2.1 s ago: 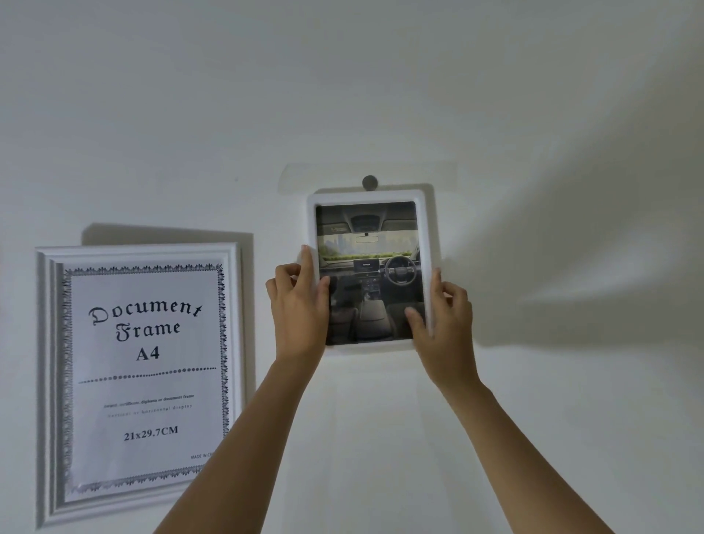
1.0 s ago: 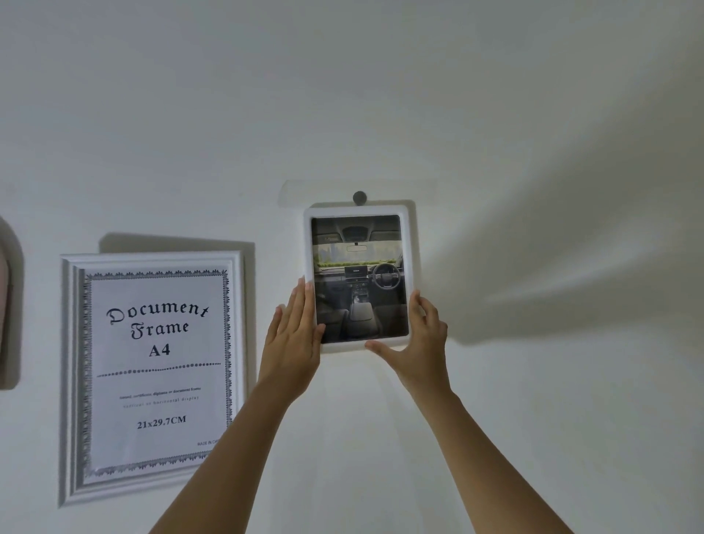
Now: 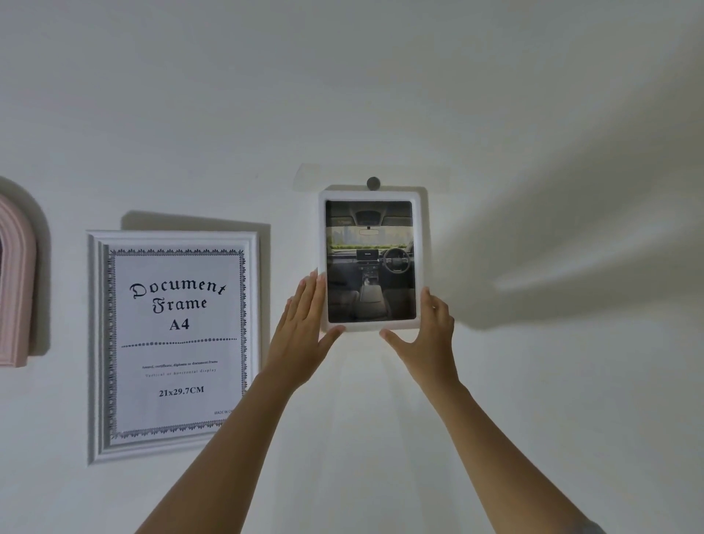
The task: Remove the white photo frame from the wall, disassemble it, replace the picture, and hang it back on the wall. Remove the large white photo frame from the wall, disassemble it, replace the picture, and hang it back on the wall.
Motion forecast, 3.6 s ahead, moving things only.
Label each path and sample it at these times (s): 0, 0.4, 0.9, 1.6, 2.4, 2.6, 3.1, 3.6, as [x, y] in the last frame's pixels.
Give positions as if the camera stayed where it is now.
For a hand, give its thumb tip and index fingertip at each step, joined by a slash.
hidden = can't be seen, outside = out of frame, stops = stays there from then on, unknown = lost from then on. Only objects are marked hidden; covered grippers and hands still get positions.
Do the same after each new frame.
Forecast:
large white A4 photo frame: [177, 344] [177, 344] [177, 344] [177, 344] [150, 325] [111, 358] outside outside
white Document Frame paper insert: [179, 342] [179, 342] [179, 342] [179, 342] [154, 327] [116, 359] outside outside
left hand: [346, 324]/[321, 277] [346, 328]/[320, 280] [337, 329]/[312, 282] [99, 389]/[71, 353] [59, 408]/[35, 364] outside outside outside
right hand: [381, 324]/[423, 283] [388, 325]/[428, 286] [384, 320]/[427, 280] [252, 400]/[271, 362] [250, 400]/[252, 365] [225, 433]/[225, 400] outside outside

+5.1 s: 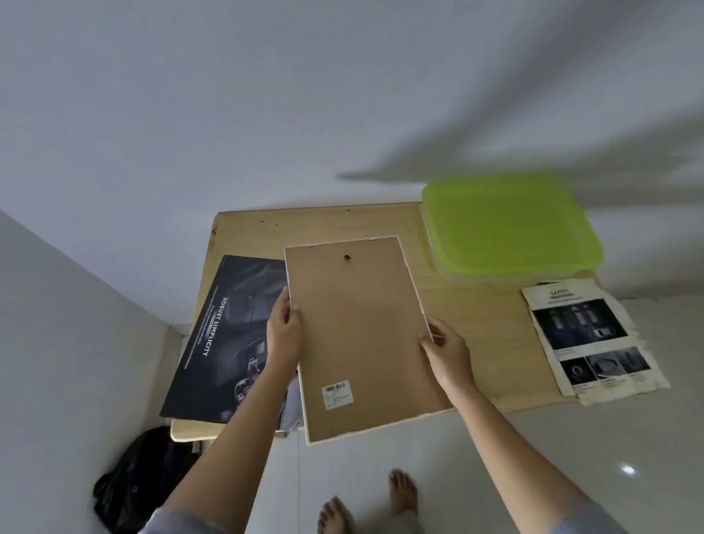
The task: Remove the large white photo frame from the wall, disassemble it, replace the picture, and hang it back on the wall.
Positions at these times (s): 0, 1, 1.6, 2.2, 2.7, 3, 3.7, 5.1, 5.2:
brown backing board: [359, 336] [363, 340] [357, 329] [357, 329] [355, 328] [357, 324] [356, 320] [426, 293] [475, 314]
left hand: [297, 303]/[301, 284] [290, 286]/[291, 281] [316, 250]/[314, 253] [305, 254]/[305, 255] [292, 255]/[296, 253] [295, 251]/[297, 253] [294, 252]/[298, 253] [365, 207]/[343, 173] [403, 224]/[382, 189]
right hand: [422, 338]/[416, 315] [387, 302]/[383, 282] [346, 269]/[343, 263] [348, 264]/[346, 264] [350, 263]/[345, 263] [352, 260]/[349, 261] [352, 255]/[349, 255] [486, 222]/[500, 201] [523, 239]/[535, 217]

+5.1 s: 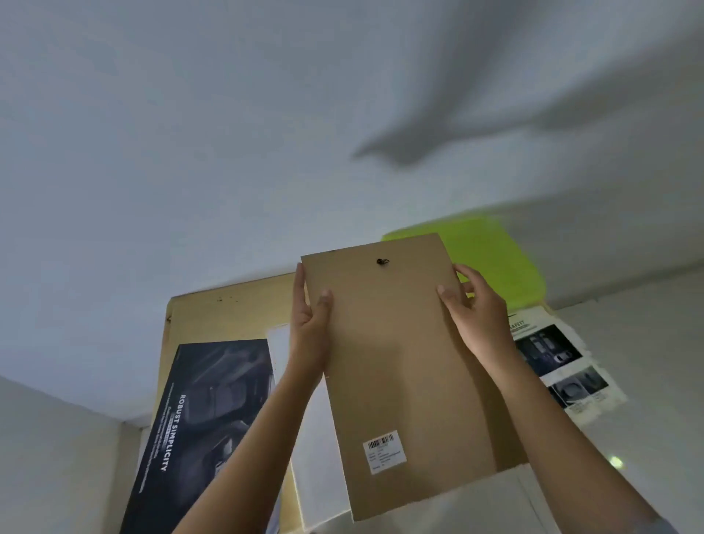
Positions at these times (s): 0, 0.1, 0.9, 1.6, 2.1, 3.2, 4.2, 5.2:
brown backing board: [405, 367] [453, 380] [499, 435] [483, 428] stops
white Document Frame paper insert: [311, 429] [311, 429] [311, 429] [311, 429] [332, 402] [342, 375] [587, 387] [498, 360]
left hand: [333, 289]/[308, 260] [371, 300]/[347, 271] [451, 396]/[412, 376] [391, 408]/[360, 385] [329, 483]/[278, 446] [347, 427]/[304, 406] [580, 423]/[541, 391] [233, 452]/[204, 430]
right hand: [445, 286]/[453, 265] [480, 297]/[486, 274] [507, 376]/[512, 348] [445, 402]/[451, 366] [357, 456]/[392, 416] [409, 393]/[403, 347] [645, 388]/[634, 364] [323, 422]/[318, 390]

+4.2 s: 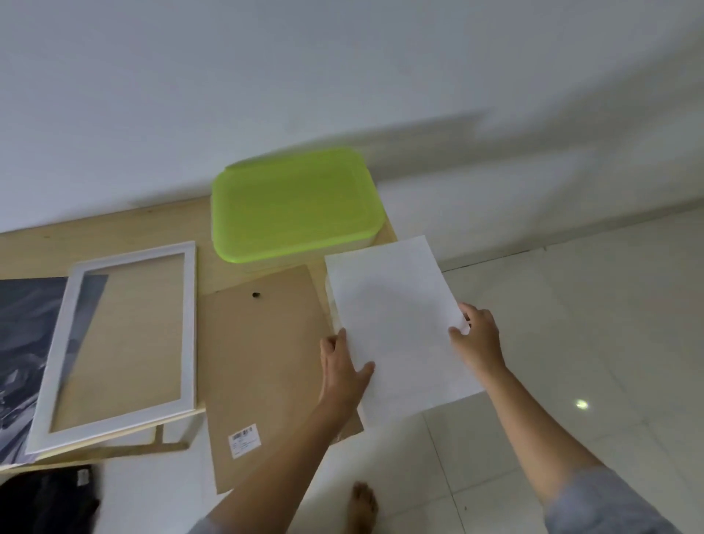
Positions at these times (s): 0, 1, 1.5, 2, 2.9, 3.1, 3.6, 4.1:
large white A4 photo frame: [124, 339] [124, 339] [135, 337] [134, 330] [89, 339] stops
white Document Frame paper insert: [398, 327] [412, 320] stops
double-sided car picture reading Robust Simplicity: [28, 363] [28, 363] [30, 368] outside outside outside outside [145, 331]
left hand: [373, 361]/[349, 330] outside outside outside outside outside outside [154, 358]/[159, 334]
right hand: [456, 328]/[458, 304] [72, 355]/[79, 324] [41, 399]/[43, 368] [55, 386]/[56, 354] outside outside outside [188, 285]/[191, 263]

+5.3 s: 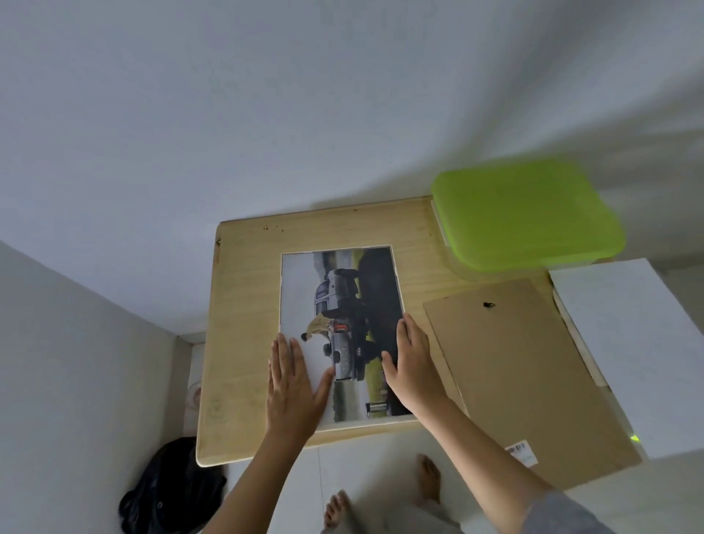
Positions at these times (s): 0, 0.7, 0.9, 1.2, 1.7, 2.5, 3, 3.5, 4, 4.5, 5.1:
brown backing board: [523, 380] [539, 387] [546, 386] [543, 384] [543, 383] [360, 354] [341, 335] [341, 334] [341, 329] stops
left hand: [332, 369]/[289, 337] [508, 389]/[461, 361] [503, 369]/[457, 347] [500, 367]/[455, 353] [490, 359]/[437, 340] [318, 318]/[282, 301] [304, 301]/[280, 286] [303, 305]/[278, 281] [306, 298]/[281, 276] [323, 352]/[278, 310] [320, 369]/[277, 328]
right hand: [384, 347]/[400, 315] [551, 351]/[561, 321] [552, 350]/[561, 319] [551, 351]/[557, 321] [558, 339]/[564, 314] [404, 311]/[412, 292] [388, 305]/[390, 287] [383, 305]/[389, 280] [385, 303]/[393, 277] [380, 339]/[404, 304] [373, 376]/[402, 321]

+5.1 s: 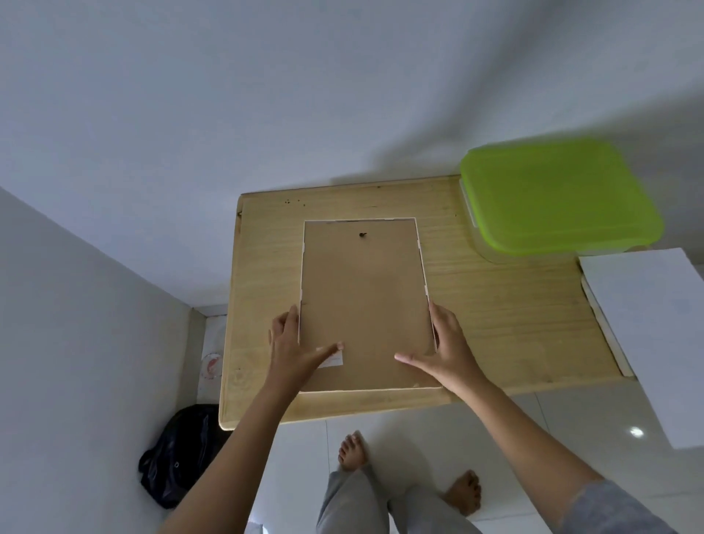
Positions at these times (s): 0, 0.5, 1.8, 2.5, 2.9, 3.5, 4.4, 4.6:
large white A4 photo frame: [365, 302] [364, 297] [364, 294] [361, 278] [366, 200] [334, 176] [308, 212] [380, 87]
brown backing board: [365, 303] [364, 297] [364, 294] [362, 278] [366, 209] hidden hidden hidden
double-sided car picture reading Robust Simplicity: hidden hidden hidden hidden hidden hidden [308, 212] [378, 93]
left hand: [341, 343]/[298, 301] [351, 360]/[301, 310] [346, 344]/[305, 307] [342, 331]/[305, 302] [392, 116]/[350, 87] [326, 142]/[283, 108] [184, 147]/[170, 124] outside
right hand: [394, 353]/[425, 300] [390, 358]/[429, 298] [398, 325]/[431, 298] [418, 284]/[422, 262] [406, 220]/[408, 190] [366, 247]/[362, 199] [392, 180]/[393, 142] [478, 75]/[476, 18]

